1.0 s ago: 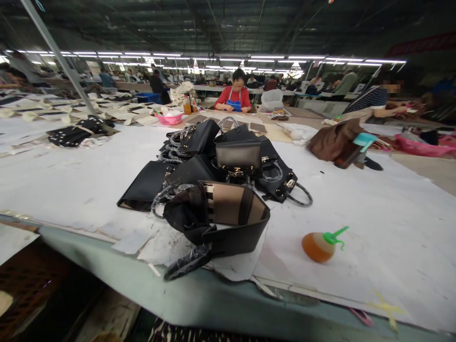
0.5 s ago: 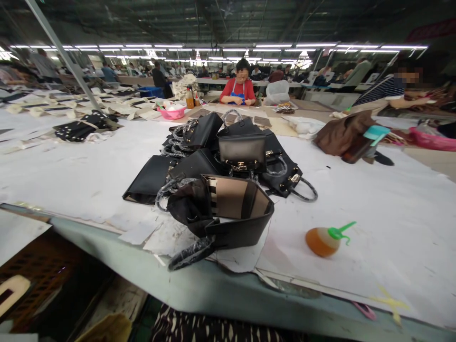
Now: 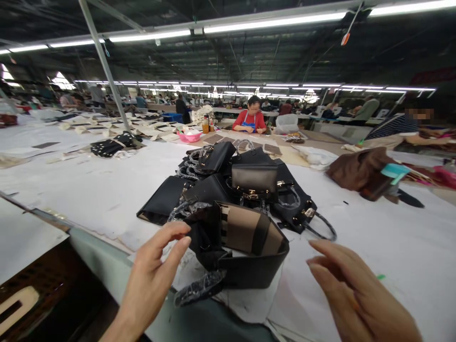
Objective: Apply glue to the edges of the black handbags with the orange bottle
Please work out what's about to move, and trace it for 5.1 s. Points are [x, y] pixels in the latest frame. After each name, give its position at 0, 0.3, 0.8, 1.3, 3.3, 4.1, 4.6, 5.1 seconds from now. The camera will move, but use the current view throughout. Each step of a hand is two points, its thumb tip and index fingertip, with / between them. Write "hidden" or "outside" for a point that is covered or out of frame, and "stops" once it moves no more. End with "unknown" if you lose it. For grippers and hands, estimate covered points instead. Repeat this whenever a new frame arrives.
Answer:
orange glue bottle with green nozzle: [344, 301] [344, 301] [344, 301] [344, 301] [347, 295] [359, 291] [331, 221] [331, 241]
open black handbag with tan lining: [235, 249] [239, 247] [244, 248] [254, 248] hidden [224, 251] [220, 253] [208, 256]
left hand: [185, 241]/[185, 234] [210, 225]/[198, 205] [220, 222]/[210, 217] [219, 212]/[217, 207] unknown
right hand: [319, 268]/[311, 247] [269, 226]/[275, 219] [271, 237]/[274, 246] [302, 248]/[295, 245] [344, 304]/[364, 295] [362, 299]/[356, 276] [343, 210]/[335, 210] [348, 233]/[325, 228]

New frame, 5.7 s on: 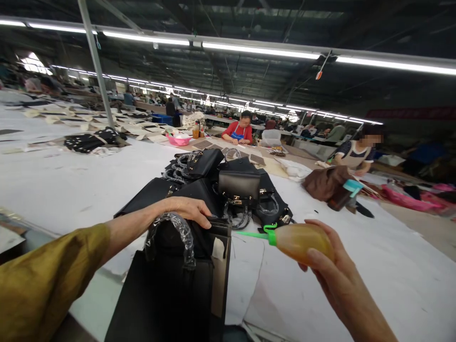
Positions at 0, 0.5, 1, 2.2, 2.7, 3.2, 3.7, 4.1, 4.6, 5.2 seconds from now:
orange glue bottle with green nozzle: [302, 243] [284, 242] [281, 240] [278, 257] [280, 255] [281, 255] [286, 251] [284, 253] [286, 254] [282, 260]
open black handbag with tan lining: [175, 285] [165, 292] [163, 291] [165, 296] [169, 292] [172, 288] [177, 283] [182, 279] [184, 277] [185, 274]
right hand: [306, 242]/[308, 222] [285, 238]/[292, 223] [279, 236]/[288, 222] [276, 261]/[287, 238] [276, 258]/[288, 238] [278, 257]/[290, 238] [286, 248]/[291, 234] [282, 251]/[289, 236] [284, 253]/[292, 238] [280, 259]/[288, 243]

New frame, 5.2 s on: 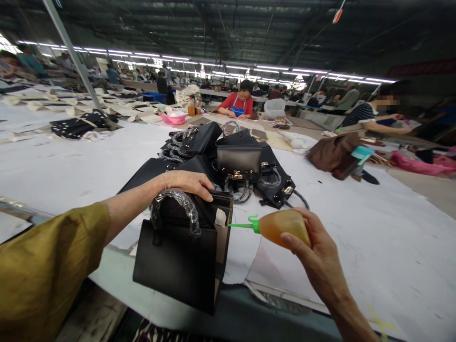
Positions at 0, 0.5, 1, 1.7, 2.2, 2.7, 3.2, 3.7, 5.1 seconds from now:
orange glue bottle with green nozzle: [283, 229] [278, 238] [281, 233] [277, 230] [265, 239] [262, 246] [263, 247] [263, 256] [263, 264]
open black handbag with tan lining: [183, 247] [185, 246] [188, 227] [192, 227] [192, 234] [187, 245] [181, 265] [178, 270] [177, 280]
left hand: [212, 201]/[210, 204] [213, 200]/[210, 204] [216, 187]/[212, 191] [213, 203]/[218, 198] [208, 212]/[218, 204] [205, 227]/[214, 217] [199, 240]/[209, 229] [196, 243]/[208, 232] [188, 251]/[204, 240]
right hand: [281, 228]/[290, 212] [275, 242]/[284, 220] [275, 237]/[287, 216] [271, 235]/[284, 215] [259, 245]/[269, 226] [255, 249]/[266, 232] [259, 248]/[268, 233] [261, 256]/[267, 242] [262, 259]/[264, 250]

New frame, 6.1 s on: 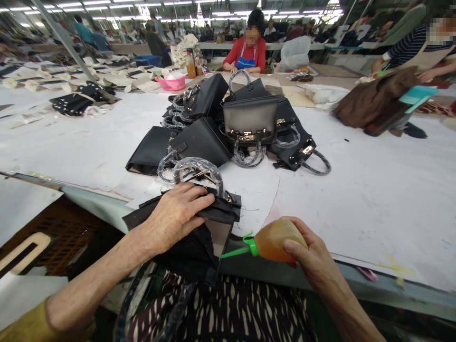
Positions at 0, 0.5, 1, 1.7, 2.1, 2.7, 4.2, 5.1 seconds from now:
orange glue bottle with green nozzle: [279, 241] [280, 255] [283, 256] [284, 269] [287, 261] [277, 231] [296, 232] [449, 245]
open black handbag with tan lining: [187, 237] [186, 237] [188, 235] [188, 234] [189, 234] [189, 232] [191, 214] [218, 162]
left hand: [200, 211]/[212, 199] [202, 211]/[213, 200] [202, 212]/[214, 199] [204, 210]/[213, 198] [202, 210]/[213, 200] [201, 207]/[214, 197] [209, 192]/[218, 181] [241, 163]/[250, 162]
right hand: [281, 238]/[278, 224] [286, 253]/[277, 235] [288, 248]/[278, 241] [290, 257]/[276, 253] [289, 257]/[291, 243] [273, 232]/[283, 219] [297, 214]/[280, 220] outside/[422, 230]

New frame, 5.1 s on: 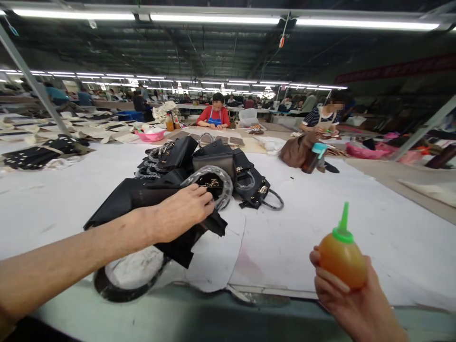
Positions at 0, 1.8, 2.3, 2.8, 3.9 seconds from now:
orange glue bottle with green nozzle: [343, 259] hidden hidden [245, 204] [245, 195]
open black handbag with tan lining: [178, 217] [185, 215] [185, 215] [185, 215] [183, 230]
black handbag with wrapped handles: [165, 181] hidden [150, 173] [164, 175] [150, 188]

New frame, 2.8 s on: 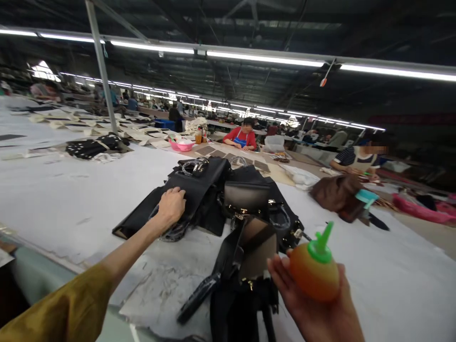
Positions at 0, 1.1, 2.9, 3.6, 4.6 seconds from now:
orange glue bottle with green nozzle: [313, 270] [328, 264] [318, 250] [336, 281] [287, 278]
open black handbag with tan lining: [244, 276] [240, 286] [253, 292] [237, 306] outside
black handbag with wrapped handles: [199, 195] [197, 214] stops
left hand: [182, 199]/[184, 197] [209, 265]/[219, 258] [232, 246]/[233, 247] [242, 222]/[242, 224] [211, 274]/[212, 268]
right hand: [337, 256]/[299, 251] [351, 247]/[308, 246] [342, 236]/[307, 234] [349, 263]/[313, 258] [285, 286]/[291, 253]

